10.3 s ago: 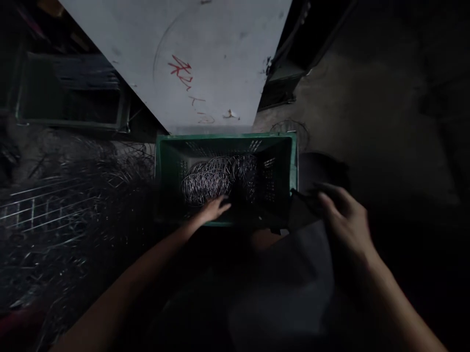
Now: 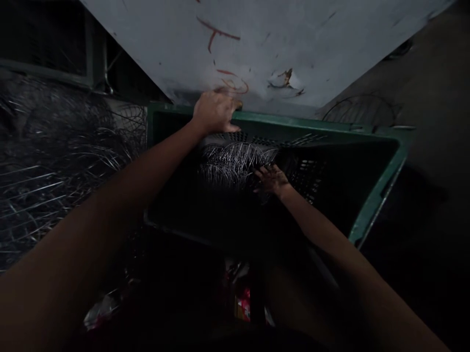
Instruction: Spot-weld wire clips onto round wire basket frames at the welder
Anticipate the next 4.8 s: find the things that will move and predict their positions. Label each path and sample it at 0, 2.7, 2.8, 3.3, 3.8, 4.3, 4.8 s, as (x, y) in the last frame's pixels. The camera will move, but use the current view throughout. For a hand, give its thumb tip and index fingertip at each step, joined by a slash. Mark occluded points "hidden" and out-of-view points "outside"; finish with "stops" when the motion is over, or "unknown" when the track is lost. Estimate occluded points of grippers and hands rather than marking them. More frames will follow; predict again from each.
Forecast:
second stack of round wire frames: hidden hidden hidden (222, 177) (245, 189) (266, 201) (267, 194)

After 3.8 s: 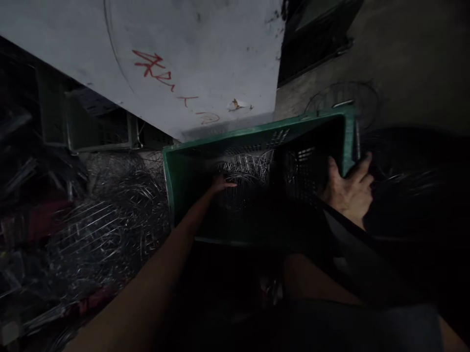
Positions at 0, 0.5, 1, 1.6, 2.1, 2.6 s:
second stack of round wire frames: (247, 189) (270, 196) (266, 188) (411, 206) outside (440, 182)
right hand: (327, 181)/(331, 156) (329, 180)/(332, 156) (330, 176)/(332, 152) outside outside (383, 206)/(432, 201)

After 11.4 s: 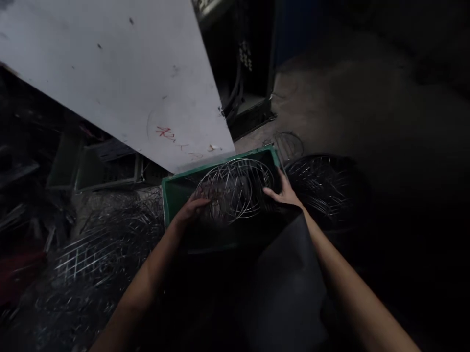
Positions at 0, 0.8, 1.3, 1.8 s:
small bunch of round wire frames: (222, 194) (346, 144) (392, 118) (346, 153)
thin bunch of round wire frames: (251, 188) (356, 179) (450, 171) (424, 122)
left hand: (212, 200)/(213, 185) (357, 128)/(349, 109) (373, 128)/(382, 120) (343, 153)/(346, 147)

